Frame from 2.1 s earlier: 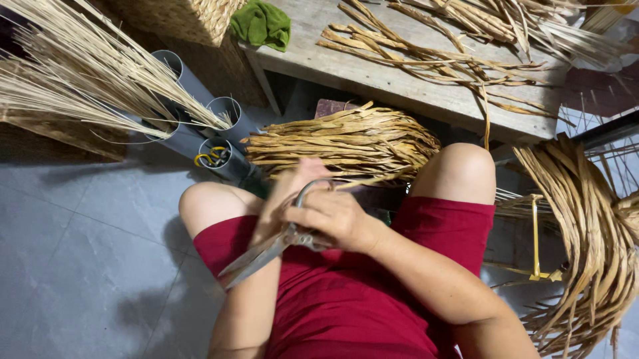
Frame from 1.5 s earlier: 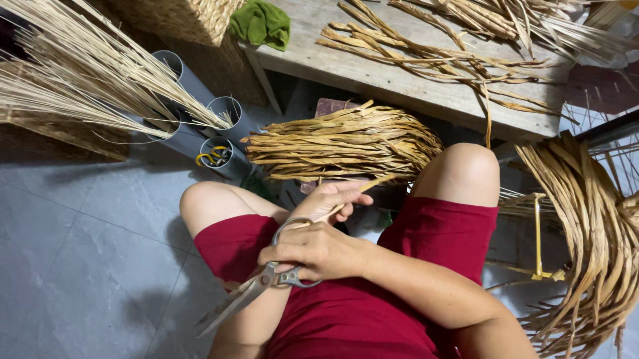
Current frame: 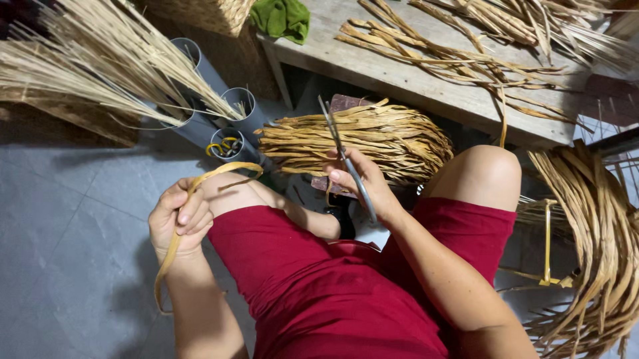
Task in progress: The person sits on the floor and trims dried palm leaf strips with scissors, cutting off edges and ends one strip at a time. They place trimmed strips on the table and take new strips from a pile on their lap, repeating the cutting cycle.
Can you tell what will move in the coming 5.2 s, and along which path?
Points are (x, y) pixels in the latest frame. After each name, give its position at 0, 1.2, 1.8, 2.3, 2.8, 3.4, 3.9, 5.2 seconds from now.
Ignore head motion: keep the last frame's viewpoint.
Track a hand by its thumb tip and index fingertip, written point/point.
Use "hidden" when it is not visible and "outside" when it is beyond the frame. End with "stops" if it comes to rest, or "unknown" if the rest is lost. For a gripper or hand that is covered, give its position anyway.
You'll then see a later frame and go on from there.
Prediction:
metal scissors: (342, 157) (337, 151) (351, 147) (331, 170) (327, 175) (389, 134) (602, 125) (419, 77)
dried palm leaf strip: (193, 185) (262, 205) (311, 235) (273, 217) (272, 223) (299, 207) (372, 103) (432, 41)
left hand: (179, 194)/(195, 187) (237, 214)/(251, 205) (318, 166)/(326, 157) (291, 160)/(291, 158) (291, 168)/(290, 168) (321, 195)/(323, 166) (230, 103)/(239, 100) (323, 109)/(333, 102)
right hand: (331, 175)/(329, 158) (338, 163)/(320, 159) (328, 180)/(331, 157) (324, 198)/(332, 159) (315, 197)/(319, 173) (362, 156)/(369, 138) (599, 96)/(623, 82) (429, 100)/(432, 73)

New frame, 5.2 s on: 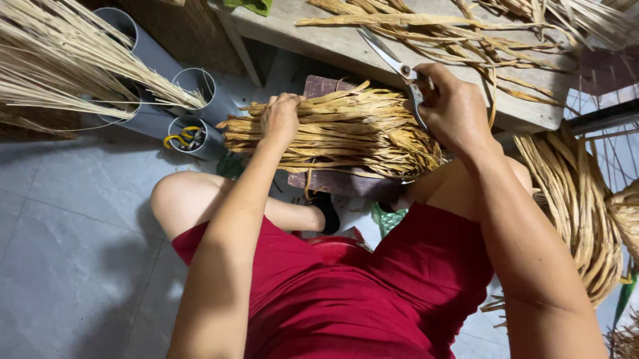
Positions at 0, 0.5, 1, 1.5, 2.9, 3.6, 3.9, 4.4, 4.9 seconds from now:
metal scissors: (406, 73) (407, 66) (375, 89) (360, 119) (345, 130) (341, 130) (341, 133) (339, 114) (313, 181)
dried palm leaf strip: (324, 100) (315, 102) (345, 101) (324, 117) (327, 144) (329, 146) (326, 145) (275, 142) (288, 243)
left hand: (295, 103)/(307, 94) (299, 97)/(298, 93) (351, 117)/(355, 111) (260, 113)/(270, 93) (308, 132)/(312, 131) (310, 131)/(312, 129) (306, 130)/(310, 133) (168, 160)/(177, 146) (263, 142)/(278, 136)
right hand: (416, 101)/(421, 69) (407, 99)/(420, 66) (372, 121)/(375, 86) (366, 140)/(361, 112) (339, 173)/(341, 119) (336, 171)/(345, 122) (337, 164)/(343, 125) (356, 138)/(352, 110) (331, 180)/(318, 160)

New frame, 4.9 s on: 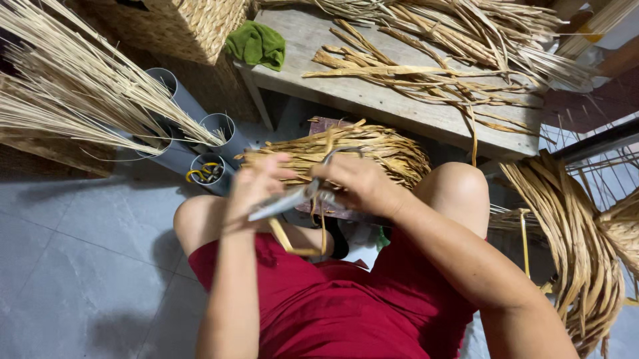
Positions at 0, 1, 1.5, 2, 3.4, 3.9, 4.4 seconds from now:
metal scissors: (312, 189) (307, 209) (343, 155) (338, 147) hidden (327, 117) (313, 148)
dried palm leaf strip: (290, 248) (259, 193) (289, 152) (298, 154) hidden hidden hidden
left hand: (271, 160)/(283, 157) (244, 112)/(255, 101) (295, 148)/(305, 145) (285, 151)/(279, 132) (279, 180)/(279, 171) stops
right hand: (328, 191)/(315, 170) (334, 217)/(311, 195) (335, 177)/(332, 147) (334, 170)/(332, 145) unknown

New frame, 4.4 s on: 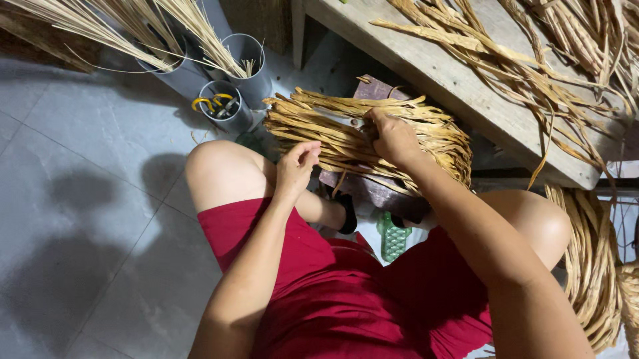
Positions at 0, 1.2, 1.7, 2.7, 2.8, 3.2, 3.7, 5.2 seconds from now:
metal scissors: (359, 123) (379, 104) (407, 152) (422, 150) (422, 151) (388, 161) (396, 185) (400, 151)
dried palm leaf strip: (374, 122) (378, 106) (355, 153) (346, 194) (351, 196) (299, 150) (335, 247) (306, 209)
left hand: (316, 148)/(320, 137) (326, 143)/(334, 132) (331, 110)/(347, 99) (365, 156)/(371, 144) (362, 154)/(371, 145) (203, 136)/(222, 122) (295, 140)/(308, 135) (345, 144)/(344, 138)
right hand: (378, 136)/(370, 116) (380, 133)/(383, 109) (407, 179)/(407, 150) (410, 180)/(414, 150) (405, 182)/(407, 149) (395, 180)/(391, 156) (406, 189)/(413, 167) (395, 187)/(399, 147)

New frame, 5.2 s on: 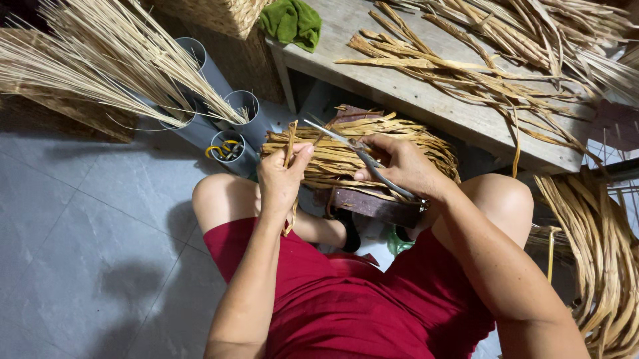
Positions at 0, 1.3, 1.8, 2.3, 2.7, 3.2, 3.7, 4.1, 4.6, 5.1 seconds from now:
metal scissors: (357, 148) (367, 146) (428, 80) (479, 24) (356, 116) (344, 108) (355, 76) (360, 108) (405, 86) (535, 58)
dried palm leaf strip: (291, 214) (340, 153) (395, 104) (435, 67) stops
dried palm leaf strip: hidden hidden hidden hidden hidden (351, 124) (357, 99) (343, 121) (375, 109) (375, 74)
left hand: (309, 149)/(309, 145) (358, 160)/(336, 113) (284, 170)/(282, 157) (289, 166)/(289, 158) (297, 169)/(297, 161) (304, 166)/(304, 157) (312, 155)/(314, 142) (287, 87)/(296, 76) (283, 77)/(295, 70) (206, 60)/(212, 49)

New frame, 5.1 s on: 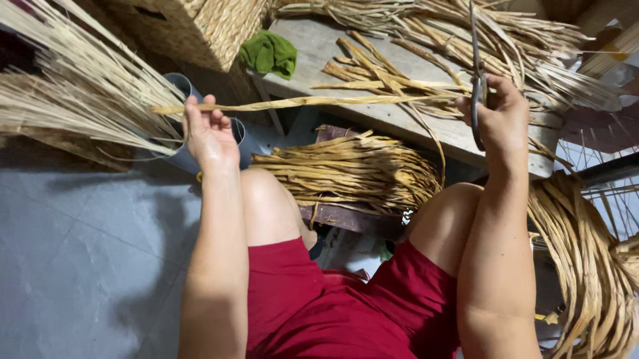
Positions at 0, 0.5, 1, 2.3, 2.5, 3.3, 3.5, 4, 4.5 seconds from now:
metal scissors: (477, 78) (450, 81) (446, 89) (413, 105) (382, 126) (355, 130) (361, 130) (355, 137) (350, 137)
dried palm leaf strip: (334, 101) (328, 125) (335, 149) (335, 173) (339, 160) (343, 157) (338, 158) (335, 164) (332, 153)
left hand: (180, 98)/(186, 88) (200, 110)/(208, 101) (218, 109)/(227, 102) (291, 114)/(302, 107) (315, 117)/(318, 108) (337, 133)/(335, 130) (336, 134)/(326, 130) (342, 138)/(323, 132) (330, 133)/(324, 127)
right hand: (457, 100)/(473, 82) (436, 110)/(454, 91) (436, 117)/(450, 99) (404, 132)/(415, 104) (371, 153)/(380, 116) (350, 170)/(358, 124) (353, 169)/(360, 125) (347, 176)/(357, 128) (340, 176)/(355, 128)

